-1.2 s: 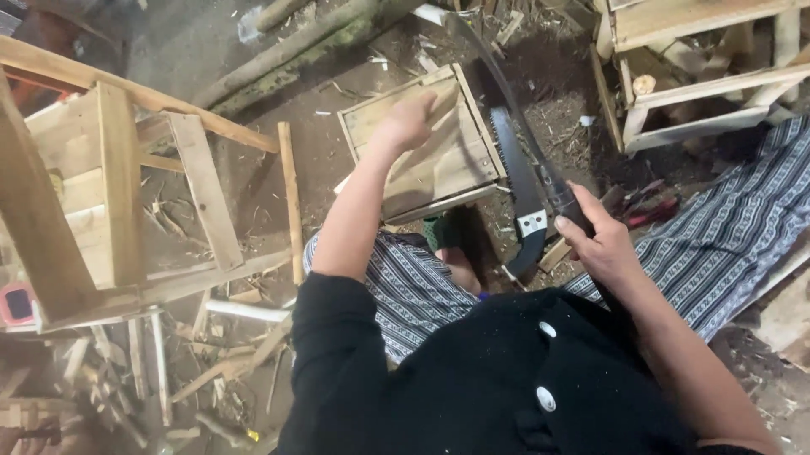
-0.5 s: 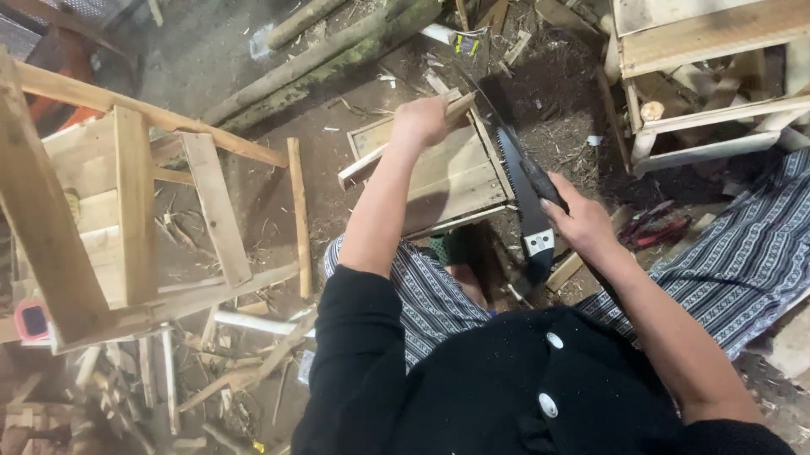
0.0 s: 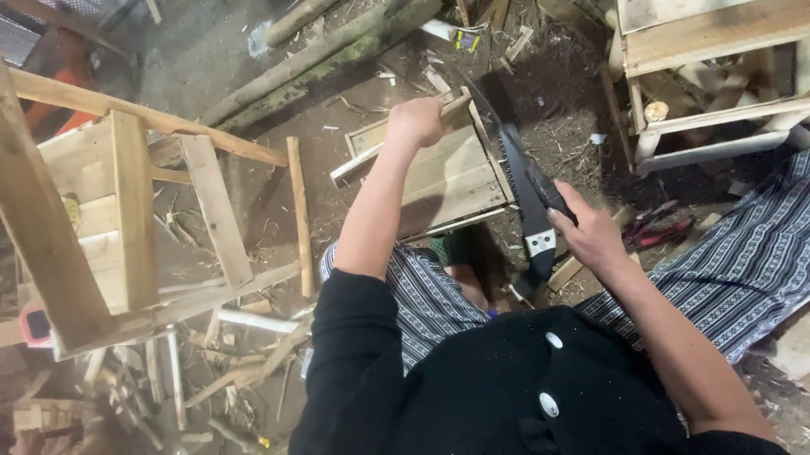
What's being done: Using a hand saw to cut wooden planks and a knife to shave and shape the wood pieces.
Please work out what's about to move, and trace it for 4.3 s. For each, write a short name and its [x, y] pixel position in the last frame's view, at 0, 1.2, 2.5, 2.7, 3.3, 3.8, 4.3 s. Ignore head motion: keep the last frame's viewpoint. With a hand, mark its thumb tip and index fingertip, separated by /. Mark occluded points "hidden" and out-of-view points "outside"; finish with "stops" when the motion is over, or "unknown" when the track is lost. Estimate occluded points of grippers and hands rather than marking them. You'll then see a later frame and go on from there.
long curved machete knife: [532, 173] [524, 140] [527, 149] [528, 168] [525, 150] [520, 166] [522, 172]
left hand: [439, 122]/[433, 123] [431, 123]/[433, 117] [431, 128]/[434, 116] [433, 131]/[432, 121] stops
right hand: [545, 215]/[549, 182] [540, 194]/[543, 163] [540, 197]/[544, 171] [546, 205]/[544, 180] [540, 200]/[543, 172] [538, 207]/[536, 183] [541, 208]/[538, 187]

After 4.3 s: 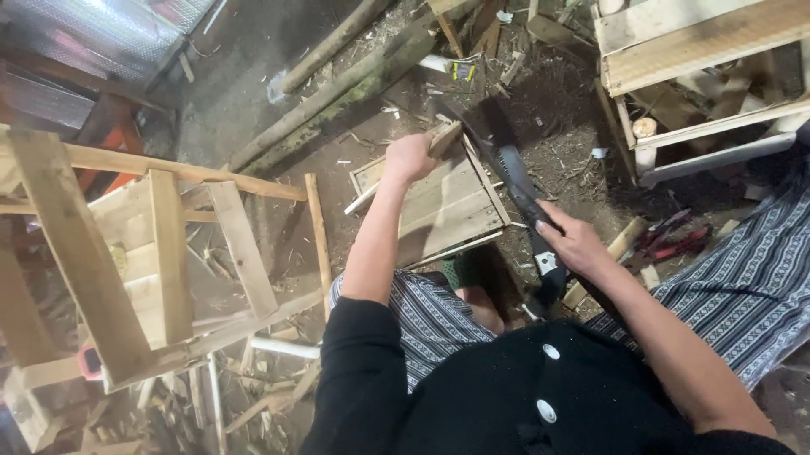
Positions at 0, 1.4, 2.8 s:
long curved machete knife: [516, 192] [517, 168] [514, 191]
right hand: [538, 227]/[534, 205] [549, 215]/[546, 192] [535, 228]/[531, 206]

